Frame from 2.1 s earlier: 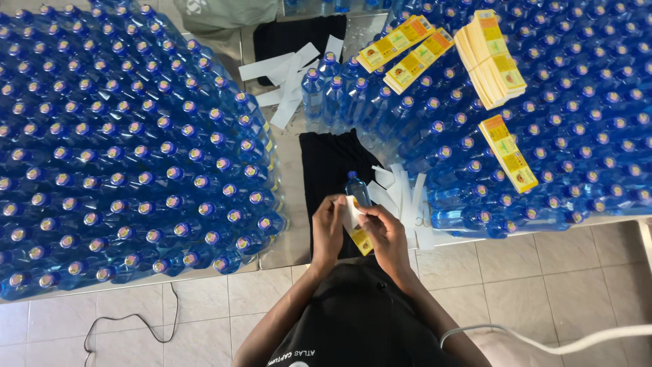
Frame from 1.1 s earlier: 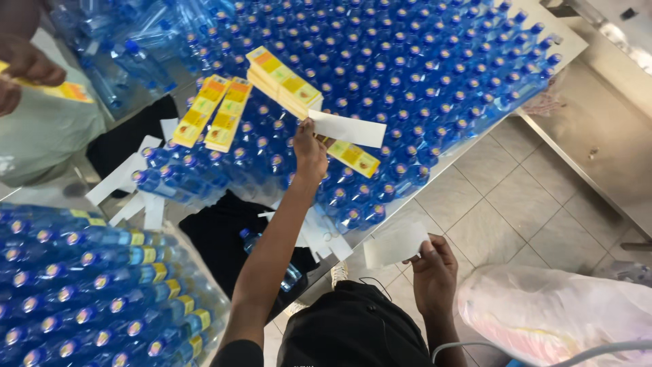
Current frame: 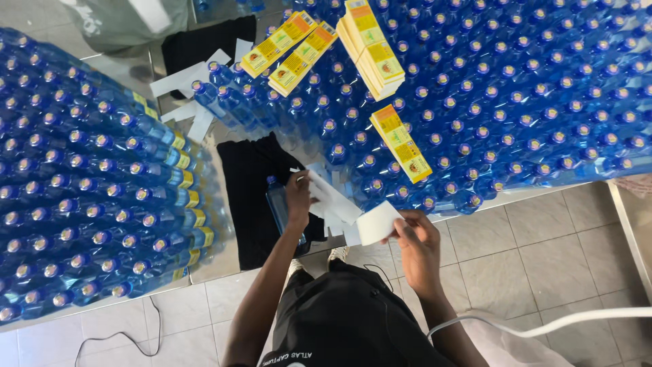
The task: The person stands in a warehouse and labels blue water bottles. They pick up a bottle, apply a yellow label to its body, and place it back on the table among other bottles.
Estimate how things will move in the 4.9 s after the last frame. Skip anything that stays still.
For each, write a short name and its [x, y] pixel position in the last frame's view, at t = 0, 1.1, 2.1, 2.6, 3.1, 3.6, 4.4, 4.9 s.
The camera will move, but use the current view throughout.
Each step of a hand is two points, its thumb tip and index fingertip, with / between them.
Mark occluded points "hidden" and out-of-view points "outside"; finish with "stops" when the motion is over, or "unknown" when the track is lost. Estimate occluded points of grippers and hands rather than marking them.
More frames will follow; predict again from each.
yellow label: [375, 224] [245, 215] [272, 227] [284, 231] [290, 231] [290, 231] [291, 230] [296, 238]
left hand: [305, 180]/[308, 171] [248, 227]/[234, 208] [258, 245]/[240, 231] [278, 241]/[283, 240] [287, 237]/[287, 243] [288, 237]/[287, 246] [292, 235]/[291, 239] [280, 224]/[276, 222]
right hand: [399, 220]/[394, 214] [270, 243]/[263, 234] [302, 218]/[303, 217] [305, 228]/[308, 226] [308, 225]/[316, 224] [305, 226]/[313, 225] [298, 235]/[316, 223] [299, 249]/[324, 228]

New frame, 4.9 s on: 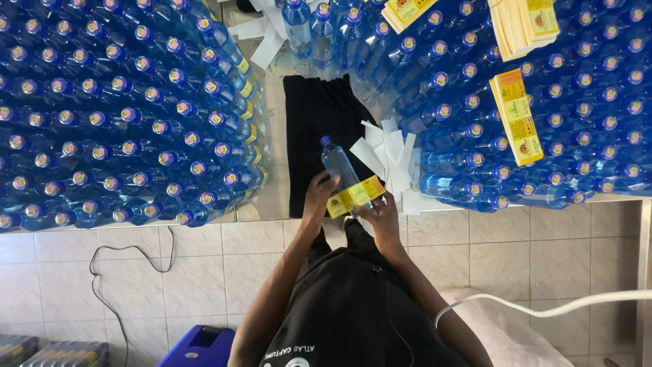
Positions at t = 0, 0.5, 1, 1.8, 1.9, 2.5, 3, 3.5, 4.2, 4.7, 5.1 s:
blue water bottle: [342, 171] [341, 172] [378, 154] [338, 177] [324, 165] [252, 62] stops
blue water bottle: [449, 186] [449, 186] [449, 186] [449, 186] [449, 186] [449, 186] [443, 185] [438, 185] [333, 168] [344, 166] [344, 163]
yellow label: [356, 196] [360, 204] [362, 188] [333, 196] hidden hidden hidden [262, 78] stops
yellow label: [517, 117] [517, 117] [517, 117] [517, 117] [517, 117] [517, 117] [517, 117] [517, 117] [506, 115] [507, 114] [424, 133]
left hand: [338, 178]/[327, 173] [364, 175]/[339, 167] [370, 218]/[365, 200] [344, 203]/[326, 171] [335, 192]/[299, 158] [310, 208]/[294, 180] [340, 195]/[335, 170] [422, 211]/[428, 178] [348, 167]/[327, 166] [353, 172]/[327, 152] [378, 166]/[379, 142]
right hand: [353, 207]/[377, 190] [357, 210]/[371, 181] [349, 188]/[381, 162] [327, 204]/[340, 167] [315, 186]/[331, 157] [253, 87]/[265, 51] [421, 86]/[423, 75] [440, 191]/[452, 182] [506, 131]/[525, 119] [512, 127]/[524, 123] [447, 164]/[449, 166]

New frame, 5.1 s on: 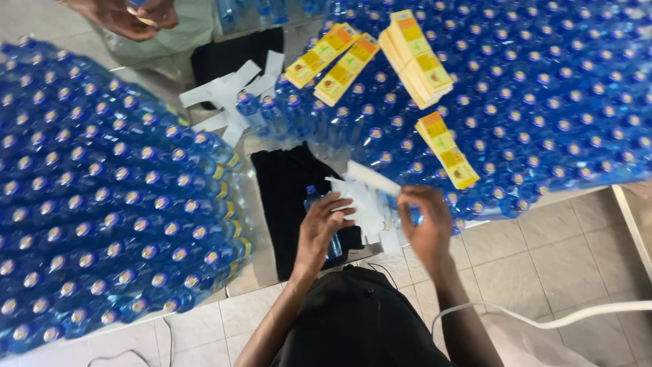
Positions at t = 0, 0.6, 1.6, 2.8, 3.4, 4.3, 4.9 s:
yellow label: [374, 178] [323, 216] [348, 214] [335, 234] [344, 230] [336, 234] [343, 218]
left hand: [341, 214]/[339, 193] [323, 222]/[324, 220] [346, 248]/[331, 212] [333, 232]/[335, 230] [331, 233]/[334, 233] [305, 237]/[301, 226] [347, 260]/[340, 240]
right hand: [401, 200]/[402, 201] [324, 232]/[329, 210] [367, 207]/[370, 201] [336, 242]/[331, 220] [359, 224]/[359, 226] [356, 216]/[353, 219] [379, 210]/[376, 212]

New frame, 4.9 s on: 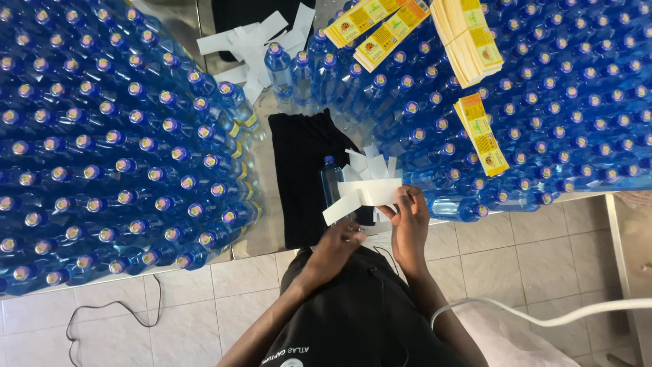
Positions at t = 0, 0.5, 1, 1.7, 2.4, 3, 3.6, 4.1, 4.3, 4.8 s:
yellow label: [365, 194] [372, 210] [382, 242] [455, 252] [351, 185] [342, 210] [333, 218] stops
white backing paper strip: hidden hidden [370, 218] [379, 176] hidden hidden hidden hidden hidden hidden
left hand: [364, 236]/[357, 216] [378, 223]/[378, 193] [377, 208]/[384, 213] [382, 158]/[365, 142] [347, 203]/[344, 190] [333, 210]/[333, 212] [329, 217]/[324, 225] stops
right hand: [403, 190]/[399, 191] [379, 206]/[378, 203] [387, 216]/[386, 211] [473, 255]/[468, 249] [376, 203]/[358, 190] [357, 210]/[355, 209] [344, 216]/[349, 218] stops

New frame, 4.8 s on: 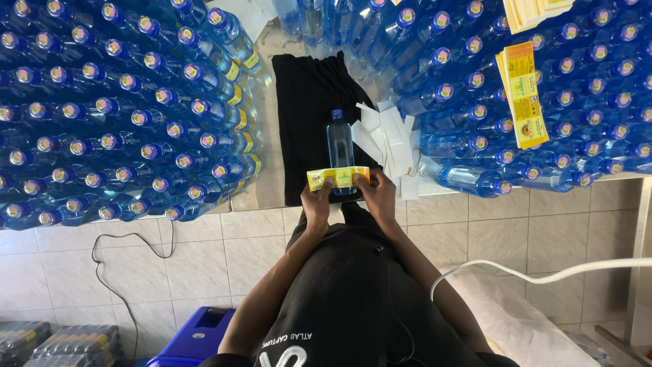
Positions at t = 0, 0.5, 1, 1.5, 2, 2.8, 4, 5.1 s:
blue water bottle: [340, 149] [337, 149] [330, 156] [318, 161] [362, 148] [338, 193] hidden hidden
yellow label: [338, 177] [336, 176] [347, 190] [343, 183] [322, 181] [301, 195] hidden hidden
left hand: [334, 177]/[328, 182] [334, 174]/[327, 178] [314, 179]/[306, 144] [342, 164]/[313, 144] [333, 196]/[328, 175] [332, 203]/[315, 172] [274, 149]/[302, 133] [421, 117]/[410, 86]
right hand: [354, 176]/[360, 176] [342, 178]/[367, 168] [354, 210]/[378, 165] [339, 188]/[355, 162] [343, 184]/[359, 157] [316, 210]/[332, 164] [296, 175]/[298, 142] [514, 135]/[515, 129]

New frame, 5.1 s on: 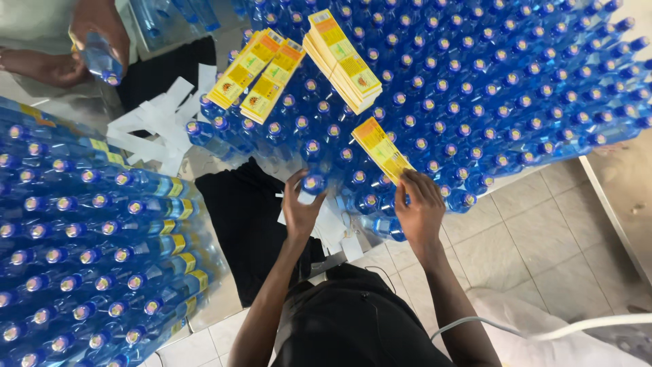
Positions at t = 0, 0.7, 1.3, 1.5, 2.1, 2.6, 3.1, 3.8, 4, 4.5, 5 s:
blue water bottle: [310, 189] [278, 248] [270, 251] stops
yellow label: [384, 151] [305, 225] [291, 233] [284, 239] [252, 252] [265, 270] [240, 257] [248, 260] [253, 256] [264, 246] [359, 249]
white backing paper strip: hidden hidden hidden hidden hidden hidden hidden hidden hidden [255, 262] [292, 218]
left hand: [327, 191]/[306, 173] [276, 222]/[260, 221] [262, 227]/[258, 218] [263, 232]/[262, 224] [258, 244]/[260, 239] [263, 253]/[263, 246] [224, 244]/[216, 230] [249, 268]/[246, 251] [257, 264]/[257, 248] [229, 241]/[245, 236] [258, 210]/[266, 208]
right hand: [401, 183]/[398, 178] [332, 233]/[329, 223] [323, 244]/[316, 225] [311, 238]/[312, 221] [263, 256]/[260, 240] [267, 244]/[265, 241] [292, 264]/[290, 256] [273, 253]/[275, 244] [267, 257]/[262, 250] [285, 250]/[282, 248] [402, 262]/[403, 256]

